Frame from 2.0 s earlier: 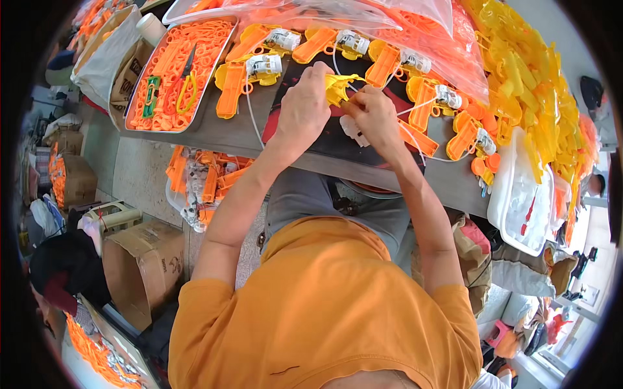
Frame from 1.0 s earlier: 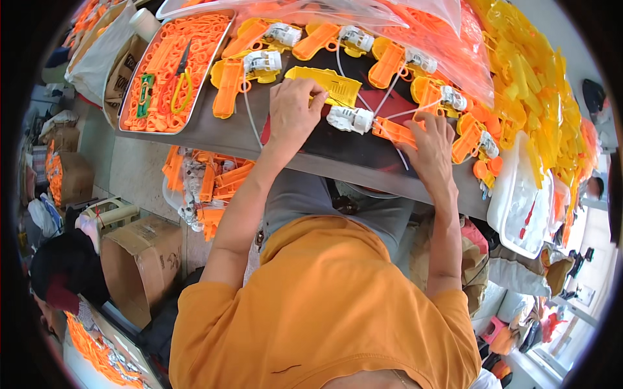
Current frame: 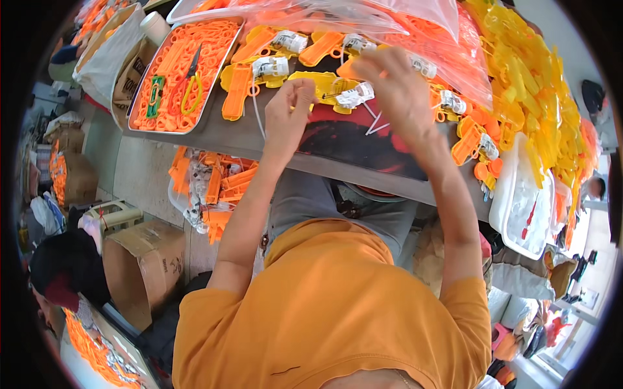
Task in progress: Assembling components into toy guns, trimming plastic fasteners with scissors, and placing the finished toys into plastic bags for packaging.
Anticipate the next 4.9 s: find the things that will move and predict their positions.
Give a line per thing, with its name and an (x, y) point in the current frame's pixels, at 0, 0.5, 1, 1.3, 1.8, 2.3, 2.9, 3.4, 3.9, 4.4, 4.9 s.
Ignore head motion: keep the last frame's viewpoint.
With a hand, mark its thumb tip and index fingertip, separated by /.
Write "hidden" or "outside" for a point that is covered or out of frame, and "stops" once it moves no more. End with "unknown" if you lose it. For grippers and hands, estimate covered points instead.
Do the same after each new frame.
yellow toy gun shell: (323, 86) (321, 101) (321, 101) (321, 101) (321, 101) (321, 101) (321, 101) (321, 101) (331, 86) stops
orange toy gun grip: (350, 68) (308, 99) (305, 100) (312, 102) (303, 104) (304, 101) (298, 116) (297, 104) (313, 101) stops
white motor mechanism with tube: (354, 95) (352, 98) (352, 98) (352, 98) (353, 106) (351, 109) (346, 111) (353, 107) stops
left hand: (318, 89)/(313, 86) (302, 99)/(301, 86) (311, 113)/(301, 85) (310, 117)/(309, 86) (296, 121)/(306, 93) (297, 117)/(304, 89) (296, 131)/(293, 103) (295, 115)/(293, 88) (311, 118)/(311, 91) (315, 113)/(311, 87) (318, 112)/(313, 86)
right hand: (369, 82)/(353, 62) (368, 84)/(367, 73) (344, 83)/(347, 78) (356, 67)/(349, 62) (336, 94)/(325, 88) (331, 98)/(321, 95) (336, 80)/(340, 86) (385, 52)/(388, 50) (338, 102)/(338, 92) (341, 93)/(336, 85) (348, 89)/(342, 76)

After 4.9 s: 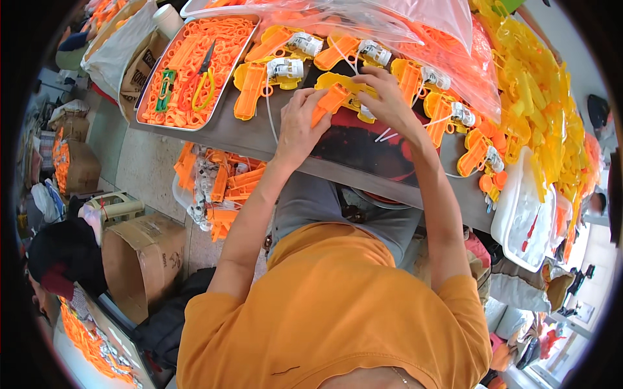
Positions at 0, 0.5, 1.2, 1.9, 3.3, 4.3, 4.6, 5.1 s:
yellow toy gun shell: (349, 90) (361, 98) (371, 109) stops
orange toy gun grip: (329, 102) (327, 94) (326, 100) (289, 120) (305, 109) (330, 80) stops
white motor mechanism with tube: (368, 111) (368, 111) (373, 94) (364, 94) (359, 94) (365, 87) (360, 84) (360, 81)
left hand: (329, 116)/(325, 90) (327, 106)/(324, 83) (327, 110)/(317, 91) (344, 100)/(341, 100) (339, 88)/(335, 93) (334, 102)/(338, 92) (339, 105)/(340, 97) (337, 77)/(345, 53)
right hand: (359, 94)/(354, 80) (375, 124)/(369, 100) (386, 90)/(380, 97) (368, 97)/(374, 102) (357, 107)/(371, 100) (367, 97)/(376, 93) (357, 92)/(369, 86) (361, 84)/(372, 81)

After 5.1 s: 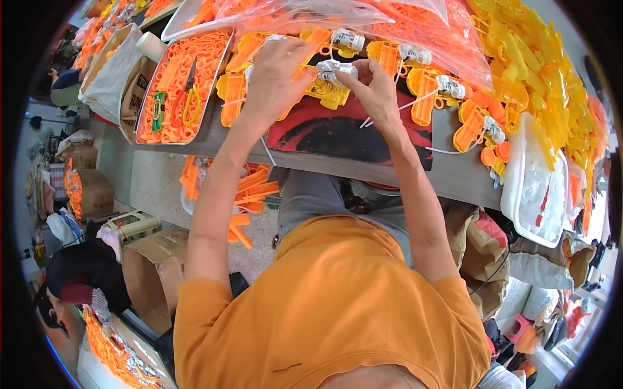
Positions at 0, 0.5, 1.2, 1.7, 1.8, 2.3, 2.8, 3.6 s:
yellow toy gun shell: (328, 92) (327, 90) (340, 84) (339, 84) (335, 84) (332, 86) (342, 92) (343, 85)
orange toy gun grip: (301, 74) (297, 75) (313, 82) (310, 81) (307, 81) hidden hidden (311, 109)
white motor mechanism with tube: (336, 71) (312, 66) (330, 70) (323, 68) (319, 65) (319, 66) (332, 72) (344, 67)
left hand: (312, 70)/(314, 47) (314, 80)/(318, 54) (332, 82)/(332, 55) (329, 82)/(328, 56) (324, 77)/(322, 53) (326, 79)/(321, 57) (328, 83)/(328, 58) (334, 78)/(340, 56)
right hand: (338, 74)/(351, 69) (332, 92)/(345, 85) (331, 98)/(335, 91) (335, 98)/(335, 89) (339, 89)/(339, 81) (332, 86)/(334, 75) (343, 101)/(347, 61) (347, 97)/(362, 55)

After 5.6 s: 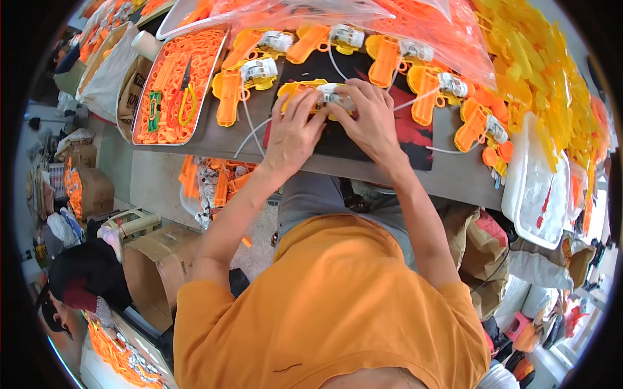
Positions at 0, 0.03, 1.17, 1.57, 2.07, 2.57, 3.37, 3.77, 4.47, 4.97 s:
yellow toy gun shell: (310, 91) (310, 91) (323, 92) (315, 89) (323, 90) (321, 92) (318, 87) (315, 93) (308, 72) (307, 65)
orange toy gun grip: (289, 102) (291, 101) hidden hidden (309, 101) (309, 88) (307, 127) (297, 108) (292, 93) (289, 83)
white motor mechanism with tube: (334, 95) (334, 94) (341, 94) (337, 89) (340, 87) (338, 89) (341, 88) (332, 91) (324, 66) (329, 63)
small orange ring trigger: hidden hidden hidden hidden (355, 124) (348, 130) (322, 119) (309, 114) (307, 95) (305, 82)
left hand: (319, 124)/(324, 110) (320, 124)/(325, 109) (314, 108)/(325, 92) (315, 104)/(324, 89) (319, 105)/(313, 91) (313, 97)/(307, 89) (321, 98)/(310, 90) (312, 96)/(303, 81) (304, 84)/(303, 54) (355, 126)/(367, 99)
right hand: (334, 111)/(339, 88) (335, 108)/(340, 89) (480, 83)/(481, 78) (476, 82)/(474, 82) (366, 123)/(372, 120) (355, 141)/(350, 124) (333, 127)/(325, 109) (338, 100)/(341, 82) (363, 105)/(366, 86) (512, 87)/(515, 81)

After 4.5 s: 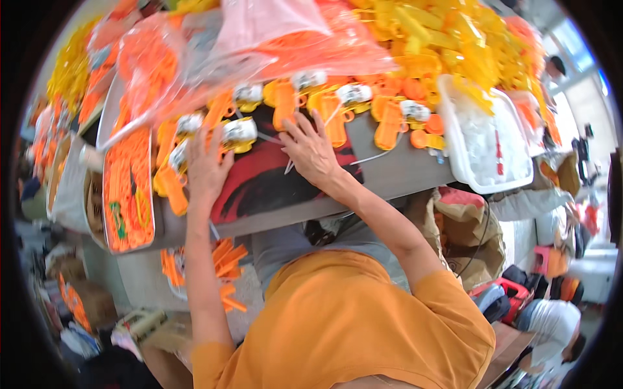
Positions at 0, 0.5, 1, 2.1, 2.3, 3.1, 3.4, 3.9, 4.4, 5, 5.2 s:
small orange ring trigger: (232, 164) (226, 153) stops
yellow toy gun shell: hidden hidden hidden hidden (393, 68) (285, 144) (288, 133) (294, 133) (282, 144) (284, 150) (284, 150)
white motor mechanism with tube: hidden hidden hidden hidden hidden hidden hidden hidden (159, 271) (196, 236) (202, 229)
orange toy gun grip: hidden hidden hidden hidden hidden hidden hidden hidden (187, 272) (237, 244) (238, 241)
left hand: (230, 152)/(219, 126) (285, 172)/(284, 144) (283, 175)/(283, 149) (338, 182)/(339, 152) (310, 172)/(300, 163) (286, 195)/(279, 175) (210, 248)/(205, 247) (182, 222)/(177, 225) (163, 275)/(147, 272) (214, 237)/(186, 239) (221, 230)/(191, 233)
right hand: (286, 150)/(281, 133) (417, 62)/(418, 56) (414, 65)/(421, 53) (477, 66)/(477, 61) (421, 80)/(416, 73) (296, 172)/(285, 160) (301, 152)/(284, 143) (305, 148)/(298, 141) (274, 180)/(263, 175) (235, 228)/(221, 210) (231, 225)/(219, 204)

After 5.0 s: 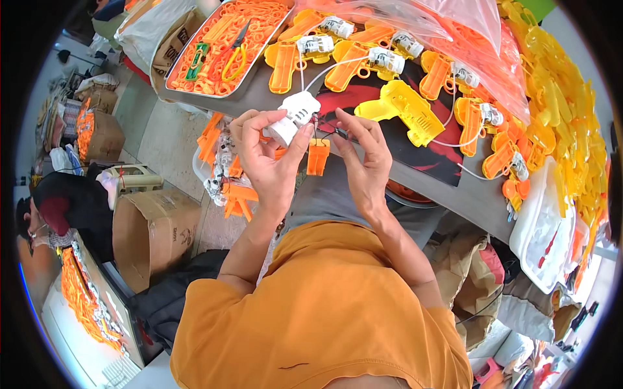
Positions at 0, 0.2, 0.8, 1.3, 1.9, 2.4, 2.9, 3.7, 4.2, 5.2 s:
white motor mechanism with tube: (293, 117) (307, 114) (377, 188) (429, 188) (425, 154) (422, 154) (419, 157) (419, 157) (414, 133) (420, 122)
orange toy gun grip: (317, 157) (322, 154) hidden hidden (473, 176) (473, 176) (473, 176) (473, 176) (464, 135) (381, 109)
left hand: (310, 131)/(281, 112) (323, 130)/(293, 110) (390, 135)/(404, 113) (454, 111)/(442, 92) (393, 97)/(395, 74) (391, 98)/(393, 82) (399, 100)/(402, 85) (400, 113)/(398, 105) (402, 112)/(398, 109) (383, 114)/(376, 86)
right hand: (334, 139)/(336, 113) (338, 132)/(343, 105) (394, 138)/(363, 159) (462, 145)/(461, 136) (419, 123)/(419, 125) (418, 122)/(421, 121) (418, 124)/(425, 126) (438, 129)/(446, 118) (462, 148)/(476, 134) (429, 112)/(432, 109)

